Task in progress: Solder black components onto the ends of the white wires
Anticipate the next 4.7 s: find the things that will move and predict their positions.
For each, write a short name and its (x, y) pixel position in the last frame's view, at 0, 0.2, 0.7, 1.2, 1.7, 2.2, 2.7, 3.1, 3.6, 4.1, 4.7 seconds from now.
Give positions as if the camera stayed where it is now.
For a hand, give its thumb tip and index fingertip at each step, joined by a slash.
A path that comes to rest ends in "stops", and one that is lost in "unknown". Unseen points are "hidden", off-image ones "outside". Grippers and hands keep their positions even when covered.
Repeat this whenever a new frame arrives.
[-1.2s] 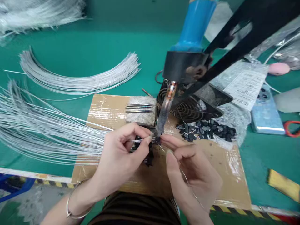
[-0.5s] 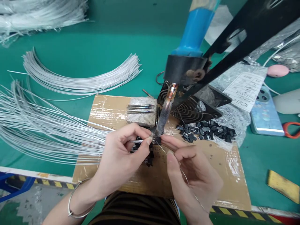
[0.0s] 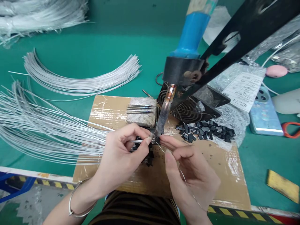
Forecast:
thin silver solder wire: (184, 178) (183, 178) (182, 178) (182, 179) (182, 179) (182, 179) (181, 179) (180, 179) (178, 180) (176, 181) (176, 181)
right hand: (164, 156)/(168, 164) (165, 155)/(167, 164) (164, 155)/(166, 164) (163, 154)/(165, 162) (162, 154)/(165, 163) (163, 154)/(164, 162) (162, 153)/(165, 162) (161, 154)/(164, 162) (161, 154)/(163, 161) (161, 153)/(162, 160) (161, 153)/(160, 160)

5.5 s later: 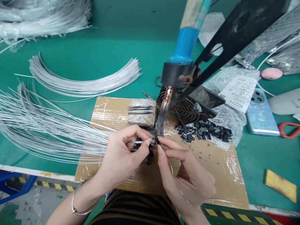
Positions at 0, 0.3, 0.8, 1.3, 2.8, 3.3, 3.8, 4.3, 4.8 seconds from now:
thin silver solder wire: (174, 178) (175, 179) (175, 178) (175, 178) (222, 161) (219, 160) (218, 160) (178, 178) (174, 177)
pair of white wires: hidden hidden hidden hidden hidden hidden (72, 93) (76, 123) (81, 127)
left hand: (150, 141)/(149, 147) (151, 142)/(150, 146) (150, 141)/(149, 147) (150, 143)/(151, 147) (110, 93)/(111, 93) (109, 86)/(106, 86) (112, 87)/(107, 90) (113, 153)/(104, 160) (121, 149)/(114, 158)
right hand: (161, 150)/(159, 155) (160, 150)/(159, 155) (161, 149)/(159, 154) (161, 149)/(158, 154) (239, 156)/(206, 150) (224, 152)/(202, 151) (223, 152)/(201, 152) (154, 168)/(152, 171) (149, 163)/(152, 174)

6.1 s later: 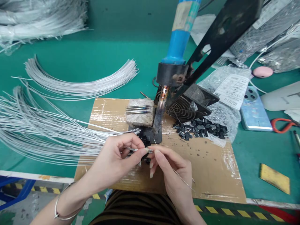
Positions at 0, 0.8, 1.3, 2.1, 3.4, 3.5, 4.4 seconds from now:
thin silver solder wire: (176, 172) (175, 169) (176, 167) (180, 164) (176, 165) (177, 166) (180, 172)
left hand: (147, 151)/(144, 158) (145, 150)/(143, 160) (146, 154)/(143, 164) (146, 150)/(146, 159) (145, 150)/(146, 159) (145, 151)/(146, 159) (147, 147)/(148, 155)
right hand: (155, 152)/(149, 148) (154, 154)/(150, 156) (155, 155)/(152, 161) (155, 152)/(151, 156) (155, 154)/(152, 159) (155, 154)/(152, 157) (156, 151)/(151, 151)

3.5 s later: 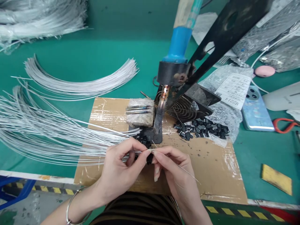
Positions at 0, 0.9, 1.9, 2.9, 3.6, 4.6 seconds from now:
thin silver solder wire: (178, 166) (180, 173) (218, 173) (191, 170) (183, 170) (183, 173)
small black component: hidden hidden (195, 137) (162, 151) (155, 151) (156, 144)
left hand: (145, 151)/(146, 160) (147, 148)/(149, 155) (146, 150)/(149, 157) (148, 151)/(150, 156) (149, 152)/(151, 159) (149, 145)/(150, 150)
right hand: (155, 154)/(152, 158) (156, 151)/(151, 152) (197, 138)/(196, 139) (164, 149)/(162, 148) (157, 150)/(156, 149) (163, 163)/(166, 172)

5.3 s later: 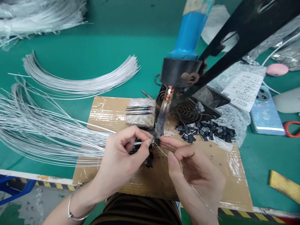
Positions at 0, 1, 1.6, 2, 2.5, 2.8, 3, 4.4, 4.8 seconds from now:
thin silver solder wire: (187, 179) (187, 181) (186, 181) (185, 182) (186, 183) (184, 182) (184, 182) stops
right hand: (167, 156)/(171, 168) (166, 156)/(170, 167) (167, 155)/(170, 168) (165, 155)/(169, 167) (166, 156)/(170, 168) (165, 157)/(168, 167) (164, 156)/(167, 166) stops

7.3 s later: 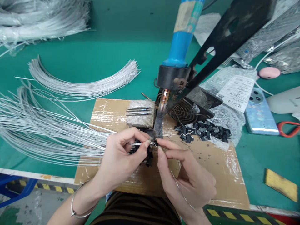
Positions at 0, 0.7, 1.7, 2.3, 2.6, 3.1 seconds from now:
thin silver solder wire: (176, 181) (175, 181) (176, 181) (207, 174) (220, 178) (220, 177)
pair of white wires: (84, 126) (84, 126) (84, 126) (79, 128) (76, 147) (76, 147)
small black component: (155, 142) (155, 143) (155, 143) (145, 143) (136, 170) (136, 170)
left hand: (149, 143)/(149, 149) (149, 143)/(149, 147) (148, 144)/(149, 149) (138, 142)/(139, 145) (114, 121)/(114, 124) (115, 90)/(113, 92)
right hand: (162, 151)/(161, 158) (161, 151)/(160, 157) (162, 151)/(159, 158) (192, 143)/(191, 151) (206, 142)/(205, 150) (206, 142)/(204, 148)

